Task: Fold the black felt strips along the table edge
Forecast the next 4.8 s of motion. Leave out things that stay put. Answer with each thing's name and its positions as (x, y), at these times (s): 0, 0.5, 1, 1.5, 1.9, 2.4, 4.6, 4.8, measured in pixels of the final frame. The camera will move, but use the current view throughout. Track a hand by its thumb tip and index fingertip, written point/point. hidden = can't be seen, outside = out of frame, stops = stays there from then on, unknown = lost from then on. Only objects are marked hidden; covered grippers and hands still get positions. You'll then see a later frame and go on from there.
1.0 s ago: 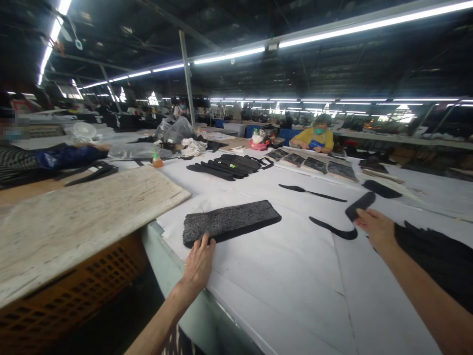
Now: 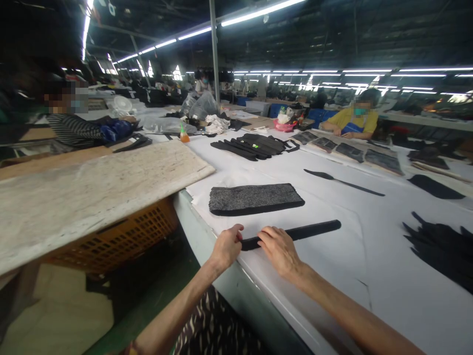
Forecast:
black felt strip: (287, 235) (283, 238) (284, 238) (285, 237) (285, 238) (280, 240) (219, 263) (219, 262)
left hand: (234, 246)/(245, 232) (229, 242)/(240, 241) (232, 245)/(238, 249) (234, 252)/(238, 255) (216, 250)/(234, 246) (217, 244)/(226, 242) (169, 277)/(170, 289) (198, 259)/(199, 262)
right hand: (260, 242)/(259, 243) (254, 239)/(252, 244) (256, 243)/(254, 248) (260, 245)/(257, 250) (257, 246)/(245, 245) (254, 248)/(244, 247) (240, 247)/(239, 255) (240, 249)/(239, 256)

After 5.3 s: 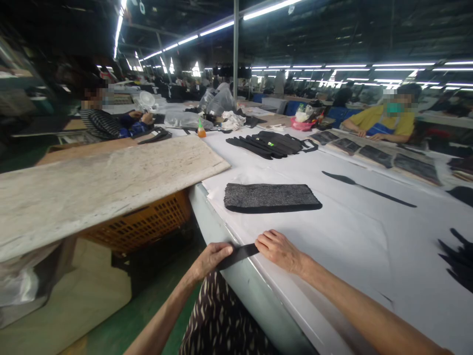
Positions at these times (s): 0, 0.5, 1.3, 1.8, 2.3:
black felt strip: (239, 253) (243, 252) (231, 257) (232, 256) (226, 259)
left hand: (233, 249)/(231, 261) (232, 256)/(229, 265) (218, 263)/(214, 271) (219, 261)/(212, 272) (214, 263)/(208, 274)
right hand: (262, 242)/(260, 249) (279, 233)/(276, 241) (260, 242)/(257, 248) (262, 243)/(259, 249) (257, 243)/(255, 250)

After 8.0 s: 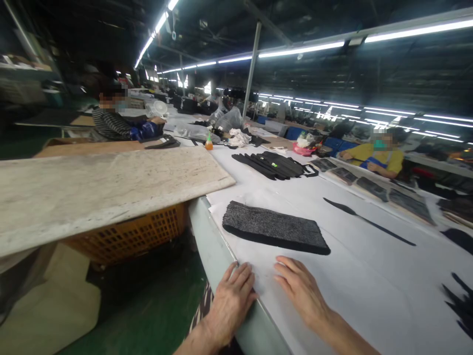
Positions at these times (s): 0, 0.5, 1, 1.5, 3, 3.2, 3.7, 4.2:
black felt strip: hidden hidden hidden hidden (451, 298) (375, 266) (310, 273) (308, 271)
left hand: (257, 292)/(257, 278) (258, 290)/(255, 281) (254, 283)/(253, 288) (245, 260)/(254, 252) (229, 250)/(244, 239) (255, 260)/(265, 255) (275, 263)/(266, 263) (254, 274)/(264, 258)
right hand: (279, 273)/(271, 269) (234, 238)/(235, 235) (248, 234)/(246, 239) (253, 240)/(251, 248) outside (364, 261)/(370, 275) (277, 286)/(269, 285) (276, 274)/(269, 269)

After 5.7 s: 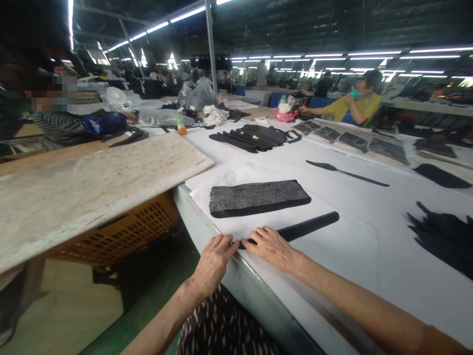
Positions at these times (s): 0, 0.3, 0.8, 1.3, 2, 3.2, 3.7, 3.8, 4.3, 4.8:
black felt strip: (288, 233) (288, 235) (276, 232) (272, 234) (249, 249) (228, 259) (236, 256) (235, 256) (229, 262) (222, 265)
left hand: (225, 250)/(239, 244) (218, 249)/(234, 242) (215, 237)/(220, 238) (221, 240)/(219, 252) (196, 257)/(194, 269) (224, 257)/(222, 270) (233, 254)/(228, 266) (229, 256)/(225, 267) (221, 262)/(213, 276) (211, 267)/(203, 280)
right hand: (254, 244)/(248, 244) (258, 243)/(249, 241) (240, 243)/(234, 243) (246, 240)/(242, 244) (266, 242)/(259, 246) (243, 251)/(242, 256) (260, 241)/(259, 246) (254, 244)/(253, 250) (256, 245)/(255, 252) (247, 250)/(249, 256)

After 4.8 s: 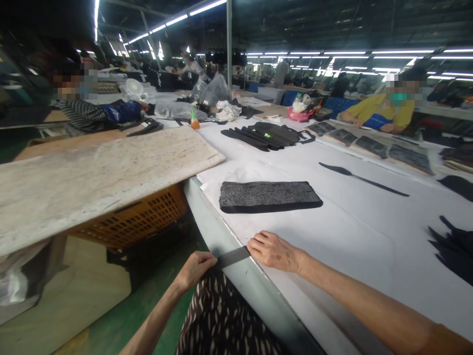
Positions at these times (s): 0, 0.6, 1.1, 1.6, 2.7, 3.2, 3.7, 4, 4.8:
black felt strip: (229, 258) (227, 260) (221, 268) (229, 266) (336, 218) hidden hidden hidden hidden
left hand: (219, 259)/(210, 271) (214, 262)/(202, 274) (213, 271)/(197, 285) (231, 261)/(221, 276) unknown
right hand: (255, 247)/(256, 253) (273, 245)/(266, 248) (273, 244)/(265, 247) (251, 242)/(248, 246) (390, 218)/(393, 228) unknown

